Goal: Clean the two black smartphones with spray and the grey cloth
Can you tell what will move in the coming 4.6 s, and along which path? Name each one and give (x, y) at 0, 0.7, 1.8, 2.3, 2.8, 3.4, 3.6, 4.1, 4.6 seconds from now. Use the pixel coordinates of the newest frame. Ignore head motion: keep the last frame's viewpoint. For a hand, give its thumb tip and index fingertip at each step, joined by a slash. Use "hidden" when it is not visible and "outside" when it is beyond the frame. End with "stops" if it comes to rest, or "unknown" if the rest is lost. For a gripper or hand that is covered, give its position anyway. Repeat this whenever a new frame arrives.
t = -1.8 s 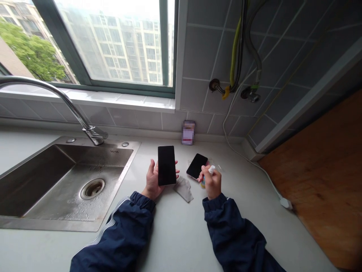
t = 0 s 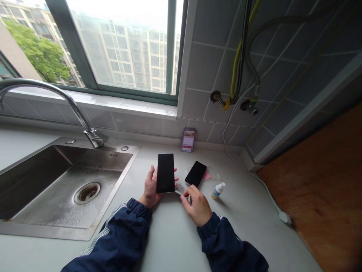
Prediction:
black smartphone: (166, 173) (179, 187) (178, 188) (173, 181) (176, 190) stops
grey cloth: (182, 193) (200, 181) (188, 183) (175, 195) (181, 196) (186, 197) (177, 205) (177, 206) (184, 197)
left hand: (156, 166)/(169, 164) (170, 174)/(187, 175) (171, 175)/(182, 172) (163, 169)/(180, 171) (168, 171)/(184, 178) (171, 173)/(185, 179) stops
right hand: (183, 196)/(184, 199) (208, 176)/(203, 171) (179, 197)/(182, 177) (170, 214)/(169, 191) (176, 216)/(175, 191) (179, 217)/(178, 193) (172, 235)/(169, 208) (175, 232)/(168, 211) (181, 214)/(176, 197)

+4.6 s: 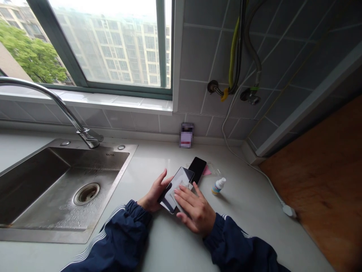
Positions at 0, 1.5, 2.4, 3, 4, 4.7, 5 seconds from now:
black smartphone: (176, 190) (176, 190) (175, 189) (175, 190) (175, 191) (175, 198) (176, 197)
grey cloth: (182, 195) (188, 186) (186, 186) (188, 185) (183, 193) (188, 186) (190, 184)
right hand: (180, 213)/(174, 196) (184, 203)/(179, 188) (184, 204)/(178, 190) (183, 203)/(182, 182) (181, 208)/(177, 189) (182, 204)/(182, 182) (182, 201)/(184, 179)

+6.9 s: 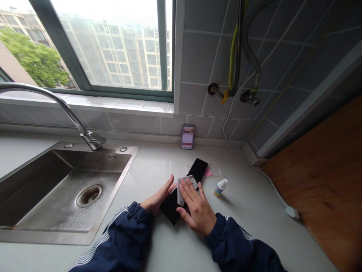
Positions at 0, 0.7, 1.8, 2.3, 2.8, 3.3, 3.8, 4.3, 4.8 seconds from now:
black smartphone: (178, 199) (178, 200) (179, 195) (178, 194) (178, 196) (179, 194) (178, 196) (178, 194) (177, 191)
grey cloth: (186, 189) (190, 187) (173, 207) (174, 205) (190, 186) (173, 206) (191, 186) (190, 185) (179, 197)
left hand: (175, 175)/(190, 183) (172, 174)/(189, 181) (168, 171)/(185, 180) (168, 171)/(186, 180) (170, 172)/(187, 179) (170, 172)/(187, 179) (171, 172)/(188, 178) (171, 173)/(187, 176) (169, 171)/(185, 175)
right hand: (180, 207)/(179, 185) (184, 200)/(182, 181) (166, 236)/(163, 205) (170, 229)/(166, 203) (183, 200)/(183, 180) (170, 237)/(164, 207) (185, 198)/(184, 179) (185, 199)/(184, 181) (176, 220)/(171, 198)

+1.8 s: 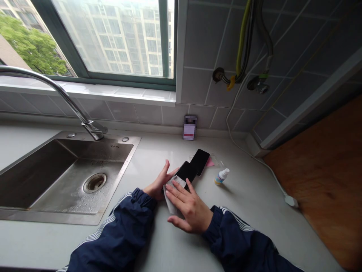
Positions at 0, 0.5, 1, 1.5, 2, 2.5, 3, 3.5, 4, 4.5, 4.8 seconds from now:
grey cloth: (175, 194) (176, 192) (192, 175) (175, 193) (192, 175) (192, 174) (181, 185) (186, 178) (187, 176) (192, 173) (180, 184)
right hand: (169, 219)/(165, 192) (172, 213)/(168, 190) (184, 188)/(185, 169) (172, 220)/(167, 194) (187, 186)/(186, 168) (187, 187)/(186, 170) (178, 206)/(173, 185) (182, 195)/(179, 178) (183, 194)/(181, 174) (187, 188)/(185, 172) (178, 208)/(174, 187)

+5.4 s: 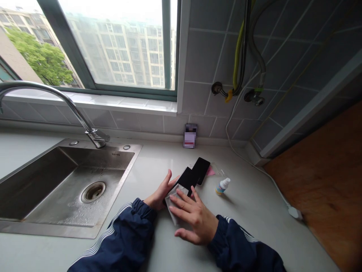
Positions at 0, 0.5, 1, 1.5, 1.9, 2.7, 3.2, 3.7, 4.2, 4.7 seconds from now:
black smartphone: (182, 190) (181, 194) (182, 194) (181, 193) (181, 193) (182, 187) (184, 200) stops
grey cloth: (176, 202) (191, 183) (192, 181) (191, 184) (191, 184) (173, 202) (193, 180) (190, 183) (183, 192) (195, 178)
left hand: (173, 170)/(189, 175) (173, 171)/(189, 177) (173, 171)/(191, 178) (172, 170)/(190, 176) (171, 170)/(189, 175) (170, 171)/(193, 181) (176, 174)/(197, 184) (175, 173)/(195, 182) (175, 174)/(194, 187) (177, 174)/(196, 181)
right hand: (176, 232)/(171, 207) (184, 205)/(184, 183) (188, 198)/(187, 179) (188, 199)/(185, 181) (189, 199)/(185, 183) (171, 240)/(166, 210) (189, 199)/(188, 179) (187, 202)/(184, 183) (181, 212)/(177, 192) (191, 194)/(193, 174)

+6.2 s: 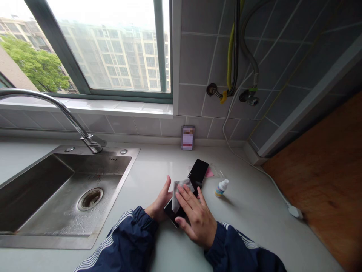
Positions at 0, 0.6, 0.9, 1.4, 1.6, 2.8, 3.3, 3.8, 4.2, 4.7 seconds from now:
black smartphone: (183, 201) (181, 202) (181, 202) (181, 198) (181, 195) (179, 194) (177, 188) (176, 189) (177, 191) (174, 186)
grey cloth: (181, 193) (180, 195) (179, 199) (192, 184) (192, 183) (192, 180) (185, 188) (185, 189) (190, 182) (180, 197)
left hand: (172, 177)/(194, 186) (173, 177)/(194, 188) (172, 177)/(194, 188) (176, 180)/(192, 187) (175, 179)/(188, 185) (175, 177)/(189, 188) (173, 175)/(186, 182) (173, 175)/(186, 182) (173, 176)/(186, 186) (171, 173)/(187, 178)
right hand: (178, 217)/(176, 193) (179, 219)/(175, 197) (178, 221)/(173, 200) (189, 201)/(187, 182) (191, 199)/(188, 182) (190, 205)/(190, 180) (187, 214)/(182, 191) (187, 218)/(181, 192) (189, 207)/(188, 182) (183, 230)/(176, 201)

